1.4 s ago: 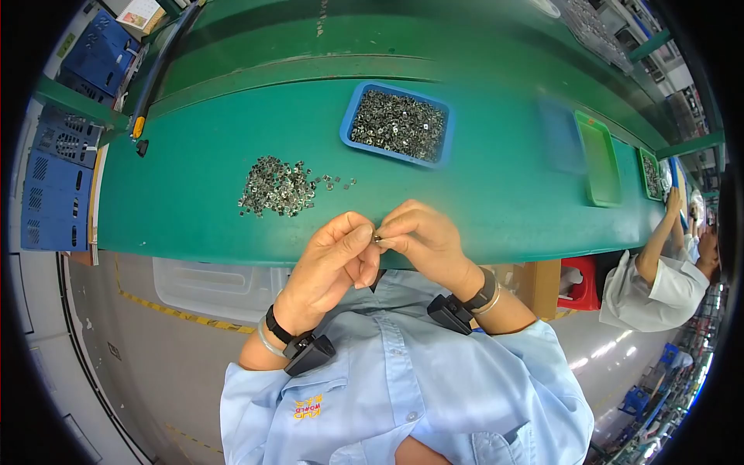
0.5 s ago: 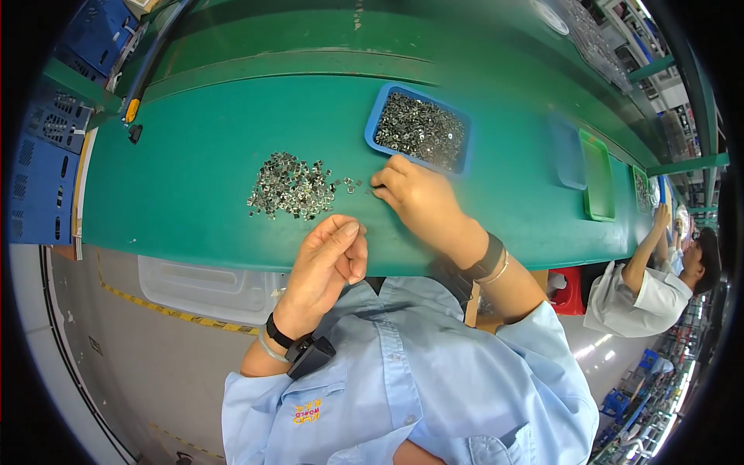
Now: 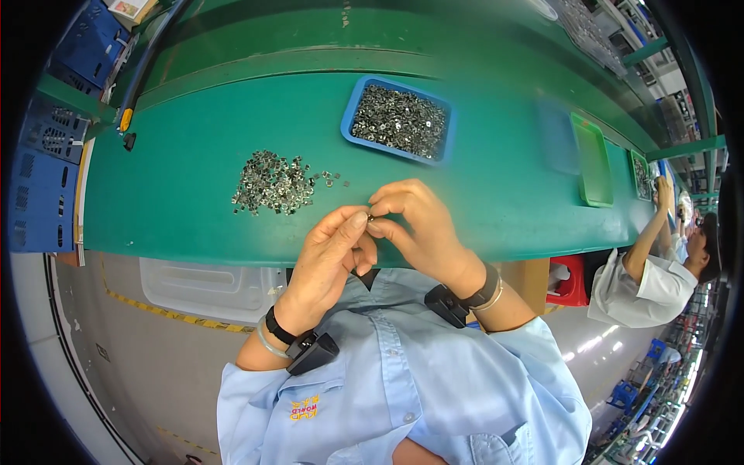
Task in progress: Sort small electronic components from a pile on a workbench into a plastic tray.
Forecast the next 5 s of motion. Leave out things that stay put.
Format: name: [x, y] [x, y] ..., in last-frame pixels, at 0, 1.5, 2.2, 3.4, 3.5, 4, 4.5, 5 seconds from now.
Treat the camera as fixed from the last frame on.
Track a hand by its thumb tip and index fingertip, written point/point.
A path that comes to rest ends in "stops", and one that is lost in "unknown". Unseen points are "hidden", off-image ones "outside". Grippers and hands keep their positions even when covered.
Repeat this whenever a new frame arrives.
small dark metal component: [370, 217] [378, 229] [380, 240] hidden hidden hidden hidden hidden
small dark metal component: [345, 184] [345, 184] [345, 184] [346, 193] [346, 206] [371, 221] stops
left hand: [358, 216]/[376, 218] [359, 222]/[364, 229] [365, 229]/[369, 236] [322, 222]/[335, 218] [332, 216]/[346, 213] [357, 215]/[372, 224] [362, 217]/[369, 224] [363, 218]/[368, 224]
right hand: [375, 224]/[378, 210] [382, 233]/[383, 227] [382, 242]/[383, 234] [351, 200]/[356, 187] [355, 214]/[360, 198] [378, 230]/[379, 217] [382, 230]/[383, 221] [382, 230]/[383, 221]

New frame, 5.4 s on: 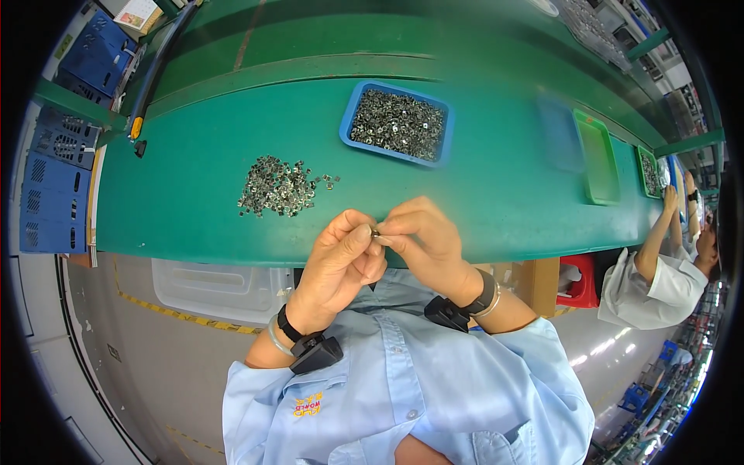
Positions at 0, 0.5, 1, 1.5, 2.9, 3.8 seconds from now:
small dark metal component: [337, 178] [337, 178] [337, 178] hidden [365, 227] [370, 225]
left hand: [357, 224]/[366, 231] [356, 221]/[365, 228] [326, 223]/[333, 229] [342, 214]/[353, 218] [348, 221]/[362, 226] [356, 221]/[366, 219]
right hand: [381, 240]/[384, 229] [385, 229]/[388, 223] [355, 180]/[352, 167] [358, 227]/[358, 212] [372, 232]/[376, 221] [375, 232]/[379, 221]

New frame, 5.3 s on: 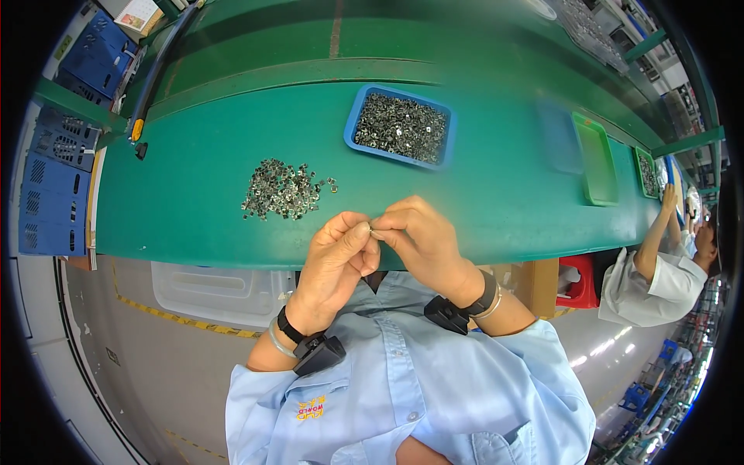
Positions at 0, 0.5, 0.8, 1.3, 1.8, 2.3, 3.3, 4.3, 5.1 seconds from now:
left hand: [359, 222]/[370, 223] [364, 225]/[373, 223] [364, 226]/[372, 225] [362, 229]/[371, 224] [360, 224]/[369, 228] [359, 223]/[365, 230] [365, 221]/[373, 231] [367, 219]/[372, 221] [327, 228]/[337, 217]

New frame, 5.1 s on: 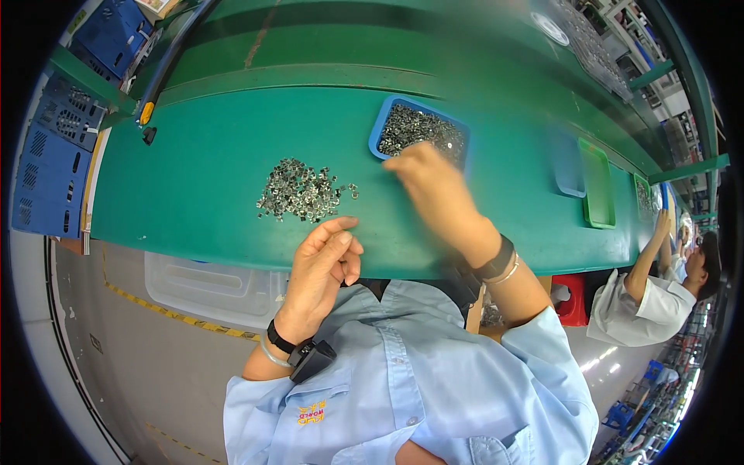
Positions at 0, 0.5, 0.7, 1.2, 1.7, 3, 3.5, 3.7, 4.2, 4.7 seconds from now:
small dark metal component: hidden [374, 204] [373, 205] [391, 215] [397, 227] [397, 232] [399, 230] [399, 232] stops
left hand: [346, 233]/[356, 224] [342, 230]/[351, 218] [343, 232]/[352, 221] [371, 222]/[385, 218] [384, 224]/[397, 227] [387, 229]/[393, 228] [385, 229]/[393, 232] stops
right hand: [404, 176]/[394, 165] [404, 202]/[398, 193] [388, 205]/[386, 195] [396, 221]/[389, 189] [402, 237]/[397, 204] [400, 238]/[403, 229] [403, 238]/[409, 227] stops

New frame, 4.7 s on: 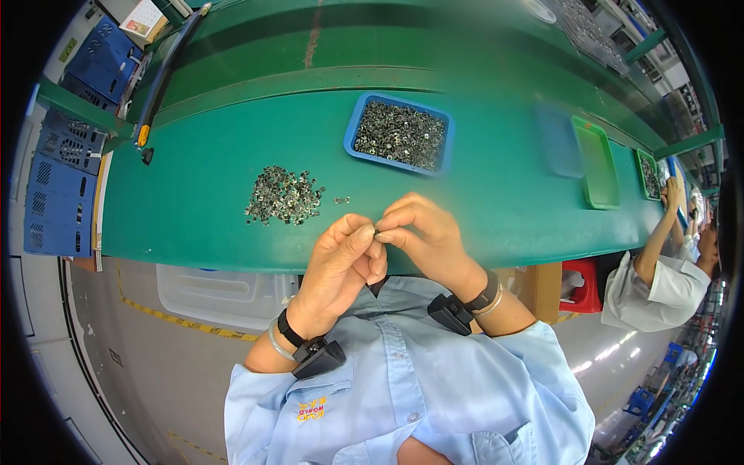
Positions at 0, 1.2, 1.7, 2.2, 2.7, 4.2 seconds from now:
left hand: [362, 226]/[371, 231] [361, 228]/[369, 234] [362, 227]/[372, 236] [365, 229]/[373, 234] [363, 223]/[370, 236] [327, 230]/[337, 225]

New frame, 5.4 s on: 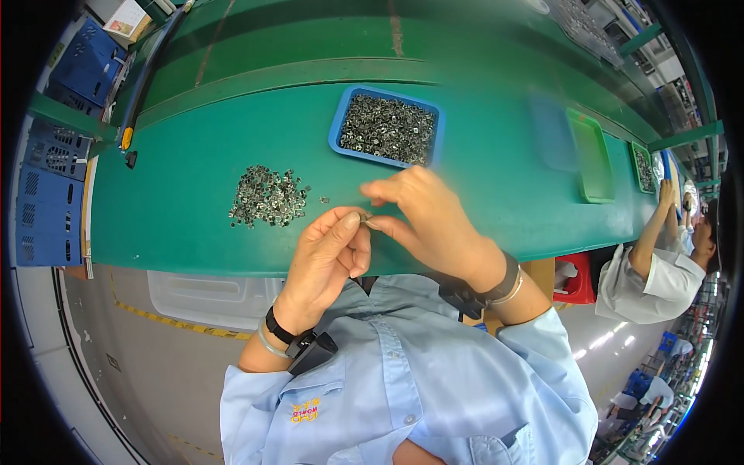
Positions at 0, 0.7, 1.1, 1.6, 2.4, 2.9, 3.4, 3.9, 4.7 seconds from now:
right hand: [376, 223]/[366, 199] [371, 232]/[373, 222] [366, 232]/[370, 222] [365, 233]/[370, 224] [365, 223]/[368, 216] [369, 227]/[371, 216] stops

